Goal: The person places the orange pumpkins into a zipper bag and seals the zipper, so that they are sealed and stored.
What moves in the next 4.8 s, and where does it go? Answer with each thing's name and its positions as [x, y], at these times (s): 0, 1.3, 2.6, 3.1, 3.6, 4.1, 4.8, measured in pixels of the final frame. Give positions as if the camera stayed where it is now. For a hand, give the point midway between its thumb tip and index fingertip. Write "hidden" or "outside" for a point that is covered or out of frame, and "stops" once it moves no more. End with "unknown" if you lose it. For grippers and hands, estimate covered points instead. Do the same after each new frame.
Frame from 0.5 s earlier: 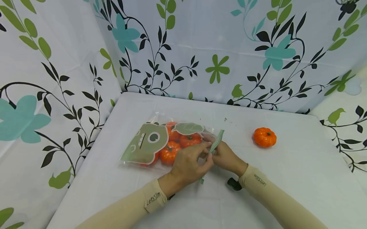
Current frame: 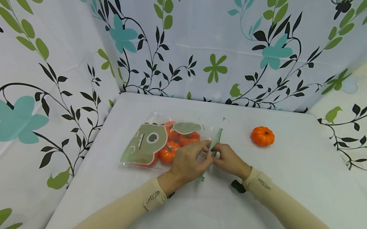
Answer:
small orange pumpkin: [263, 136] [263, 136] [263, 136] [263, 136] [262, 136] [242, 140] [212, 153]
right hand: [202, 153] [228, 145] [261, 134] [260, 137] [258, 135] [239, 140] [208, 153]

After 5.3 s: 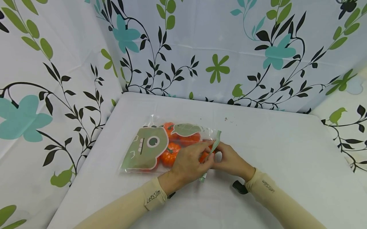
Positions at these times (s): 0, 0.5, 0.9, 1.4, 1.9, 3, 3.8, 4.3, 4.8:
small orange pumpkin: [206, 153] [200, 153] [195, 151] [197, 153] [188, 156] stops
left hand: [209, 151] [209, 156] [207, 156] [208, 156] [209, 157] [215, 153] [212, 162] [210, 184] [210, 188]
right hand: [201, 154] [196, 151] [195, 149] [207, 154] [205, 154] [214, 158] [218, 166] [220, 170] [217, 180]

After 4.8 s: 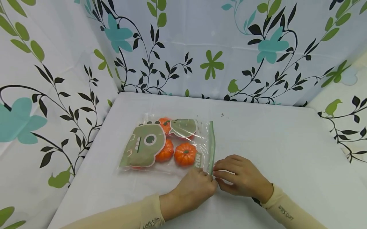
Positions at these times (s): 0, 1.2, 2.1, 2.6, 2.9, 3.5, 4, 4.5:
clear zipper bag with green monster print: [167, 146] [164, 145] [164, 146] [164, 148] [163, 150] [163, 151] [166, 153] [174, 152]
right hand: [212, 175] [206, 176] [205, 171] [205, 165] [205, 159] [205, 141] [210, 132] [216, 128]

